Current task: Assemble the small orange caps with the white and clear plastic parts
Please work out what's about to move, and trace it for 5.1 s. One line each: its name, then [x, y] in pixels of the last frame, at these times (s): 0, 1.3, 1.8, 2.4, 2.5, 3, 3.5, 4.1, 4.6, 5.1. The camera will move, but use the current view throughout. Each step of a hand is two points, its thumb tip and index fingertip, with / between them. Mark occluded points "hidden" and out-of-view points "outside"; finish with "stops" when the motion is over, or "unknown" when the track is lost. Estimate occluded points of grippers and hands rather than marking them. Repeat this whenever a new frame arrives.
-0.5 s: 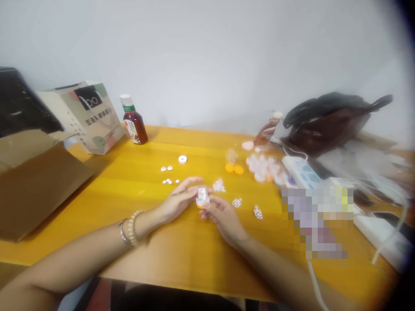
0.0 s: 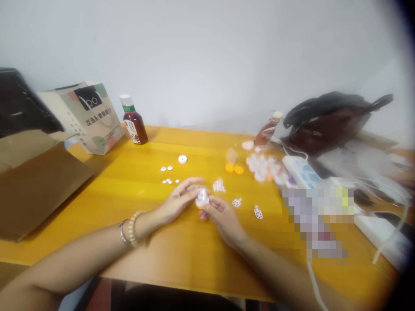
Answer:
clear plastic assembly with orange cap: [202, 199] [202, 198] [201, 198] [203, 199] [204, 198] [204, 198] [203, 197] [225, 187] [250, 180] [273, 173]
left hand: [196, 188]/[202, 182] [201, 195]/[205, 191] [200, 193]/[207, 192] [205, 202]/[208, 201] [206, 202]/[209, 201] [205, 200]/[207, 196] [204, 203]/[204, 193] [207, 219]/[203, 186] unknown
right hand: [202, 204]/[200, 203] [201, 206]/[200, 204] [207, 201]/[200, 207] [212, 202]/[201, 208] [211, 203]/[201, 208] [214, 195]/[201, 206] [212, 195]/[203, 203] [223, 189]/[227, 188] unknown

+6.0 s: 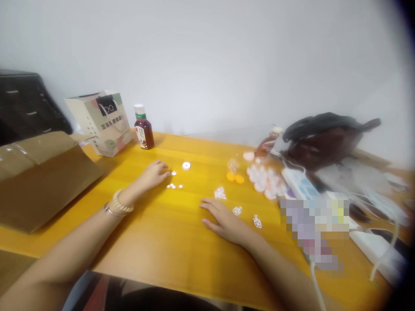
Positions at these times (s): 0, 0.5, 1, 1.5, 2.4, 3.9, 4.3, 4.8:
large white plastic disc: [187, 164] [187, 164] [187, 164] [187, 164] [198, 204] [195, 212] stops
medium white plastic gear: [169, 174] [169, 174] [196, 211] [196, 211] hidden hidden hidden hidden
round orange cap: [239, 179] [239, 179] [239, 179] [239, 179] [239, 179] hidden [215, 176] [218, 177]
bunch of clear plastic shells: [233, 165] [233, 165] [233, 165] [233, 165] [233, 165] hidden [210, 166] [210, 164]
left hand: [171, 172]/[170, 169] [174, 173]/[173, 174] [196, 211]/[196, 211] [189, 173]/[189, 168] [199, 210]/[203, 201] [194, 219]/[200, 210] [196, 220]/[202, 206] [145, 191]/[145, 192]

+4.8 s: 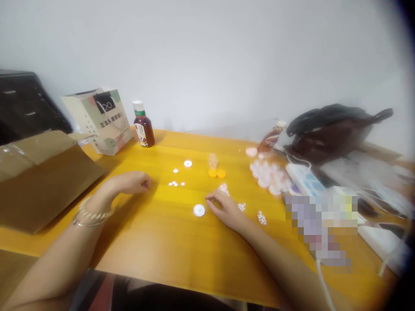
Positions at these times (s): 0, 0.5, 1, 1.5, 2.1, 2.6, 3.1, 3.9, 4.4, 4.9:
left hand: [147, 190]/[146, 191] [146, 190]/[147, 192] [200, 209]/[196, 209] [203, 210]/[199, 210] [202, 211]/[203, 209] [198, 209]/[199, 209] [199, 211]/[200, 211] [198, 210]/[202, 207] stops
right hand: [209, 201]/[207, 201] [211, 203]/[207, 202] [204, 211]/[201, 211] [205, 209]/[203, 212] [204, 207]/[204, 211] [202, 214]/[204, 203] [202, 216]/[200, 205] [204, 212]/[201, 203] [203, 210]/[200, 205] [203, 210]/[201, 209]

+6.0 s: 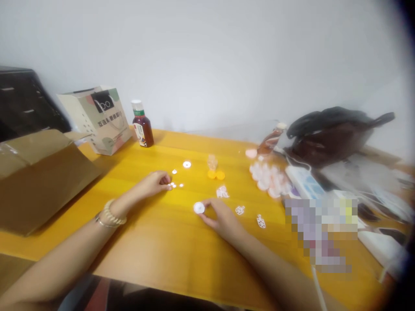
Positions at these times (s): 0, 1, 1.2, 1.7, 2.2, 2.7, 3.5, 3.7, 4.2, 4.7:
left hand: [172, 188]/[170, 185] [195, 209]/[198, 210] [195, 210]/[194, 211] [194, 212]/[195, 214] [186, 201]/[193, 200] [176, 188]/[177, 188] [180, 186]/[175, 189] [179, 188]/[177, 191] [186, 199]/[188, 199] [197, 215]/[197, 214]

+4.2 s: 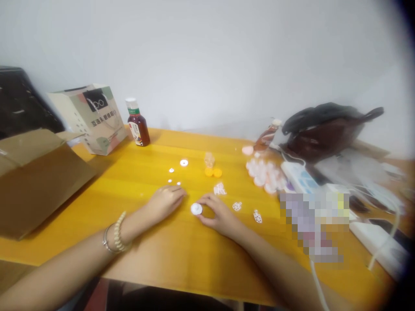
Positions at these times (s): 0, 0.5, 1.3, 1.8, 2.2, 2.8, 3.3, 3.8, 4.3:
large white plastic disc: [196, 208] [198, 208] [198, 209] [197, 209] [197, 209] [202, 199] stops
left hand: [183, 197]/[185, 197] [195, 212]/[194, 211] [193, 210]/[195, 209] [190, 216]/[195, 215] [190, 218]/[197, 217] [192, 202]/[198, 199] [195, 204]/[199, 200] [196, 207]/[200, 204] [196, 208]/[203, 200]
right hand: [199, 214]/[195, 206] [199, 214]/[195, 206] [199, 215]/[195, 207] [199, 215]/[197, 207] [199, 215]/[197, 207] [201, 205]/[205, 195] [200, 207]/[204, 196] [200, 204]/[205, 195] [201, 204]/[204, 192]

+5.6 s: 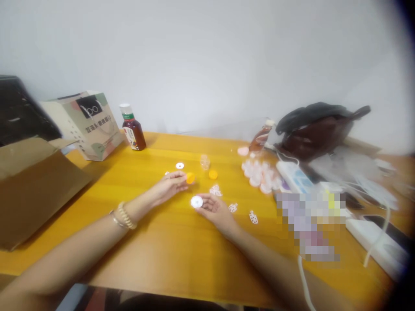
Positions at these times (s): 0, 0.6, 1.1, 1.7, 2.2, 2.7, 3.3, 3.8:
round orange cap: [190, 178] [189, 194] [191, 196] [194, 204] [191, 199] [195, 203] [192, 208] [192, 208]
left hand: [187, 178]/[187, 180] [185, 196]/[191, 187] [187, 199]/[192, 190] [190, 209]/[199, 197] [188, 201]/[195, 194] [190, 208]/[199, 197] [187, 210]/[200, 203] [189, 211]/[198, 203]
right hand: [196, 209]/[197, 197] [198, 206]/[199, 195] [197, 206]/[197, 195] [195, 211]/[194, 199] [195, 209]/[195, 199] [195, 211]/[193, 200] [194, 214]/[195, 203] [192, 216]/[196, 206]

